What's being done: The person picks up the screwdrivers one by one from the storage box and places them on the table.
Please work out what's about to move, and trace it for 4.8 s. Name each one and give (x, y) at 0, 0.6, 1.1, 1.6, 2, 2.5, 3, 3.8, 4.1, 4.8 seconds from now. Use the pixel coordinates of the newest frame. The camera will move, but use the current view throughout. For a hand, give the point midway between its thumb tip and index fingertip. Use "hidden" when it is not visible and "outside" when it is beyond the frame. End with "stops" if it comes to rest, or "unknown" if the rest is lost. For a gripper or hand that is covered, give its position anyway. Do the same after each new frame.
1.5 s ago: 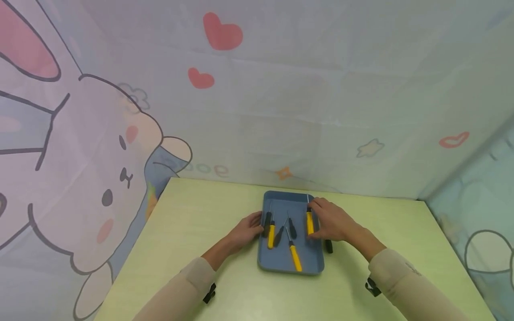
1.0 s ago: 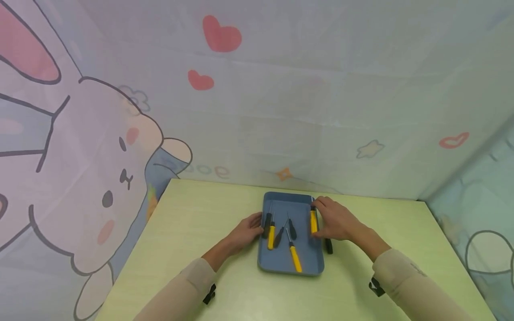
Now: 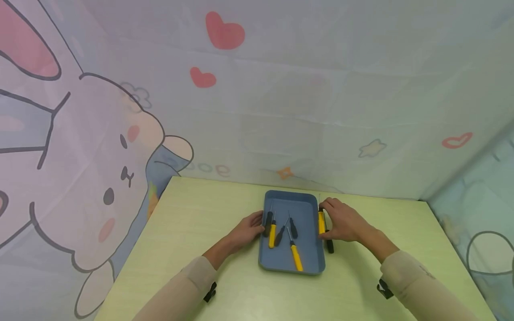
yellow-handled screwdriver: (322, 218) (327, 218) (332, 219) (335, 222) (337, 226) (339, 231) (338, 232) (340, 234) (340, 239) (340, 239)
right hand: (314, 219) (317, 221) (322, 221) (324, 224) (327, 227) (329, 234) (328, 236) (329, 234) (330, 230) (320, 221)

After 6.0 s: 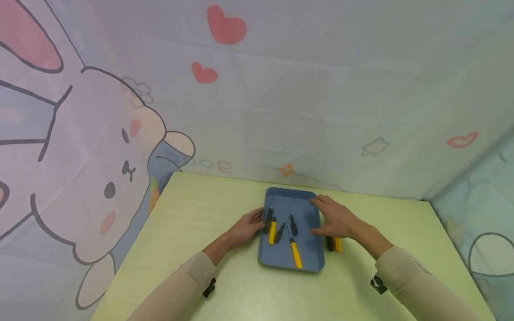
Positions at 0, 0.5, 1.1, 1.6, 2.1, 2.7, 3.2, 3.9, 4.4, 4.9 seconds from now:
right hand: (305, 213) (299, 214) (295, 218) (290, 219) stops

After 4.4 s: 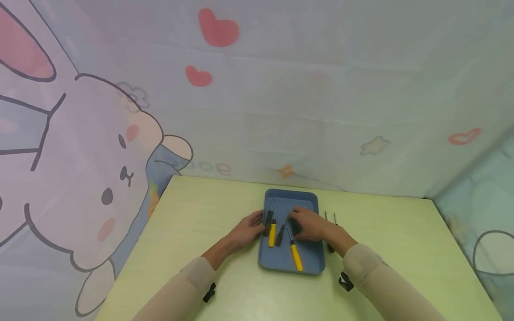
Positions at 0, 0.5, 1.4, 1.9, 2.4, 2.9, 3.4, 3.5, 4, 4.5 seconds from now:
small black screwdriver: (293, 226) (294, 225) (298, 223) (302, 222) (307, 222) (311, 220) (316, 220) (317, 220) (321, 220) (324, 219)
right hand: (288, 224) (288, 223) (292, 222) (295, 222) (300, 221) (304, 220) (308, 220) (309, 219) (313, 219) (315, 218)

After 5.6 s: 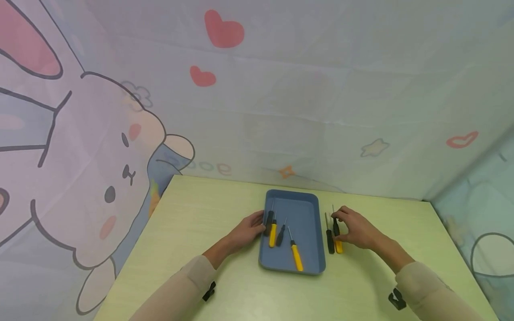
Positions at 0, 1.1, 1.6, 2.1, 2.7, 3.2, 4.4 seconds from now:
small black screwdriver: (336, 225) (345, 232) (345, 234) stops
right hand: (326, 223) (335, 231) (336, 233) (336, 236) (336, 237) (336, 234) (340, 234)

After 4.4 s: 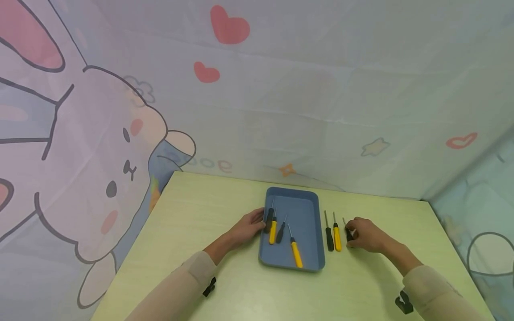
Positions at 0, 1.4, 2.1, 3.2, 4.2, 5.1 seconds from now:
right hand: (339, 232) (323, 219) (311, 224) (298, 240) (291, 245) (289, 245)

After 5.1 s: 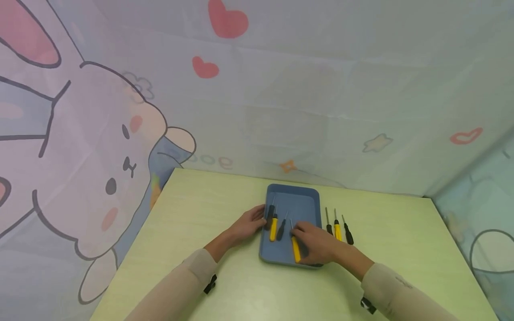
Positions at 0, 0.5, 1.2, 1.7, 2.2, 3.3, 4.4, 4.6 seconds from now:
yellow-handled screwdriver: (296, 245) (295, 245) (301, 234) (308, 230) (317, 227) (327, 223) (341, 224) (342, 223)
right hand: (290, 242) (289, 241) (295, 231) (302, 227) (310, 224) (320, 222) (332, 221) (334, 221)

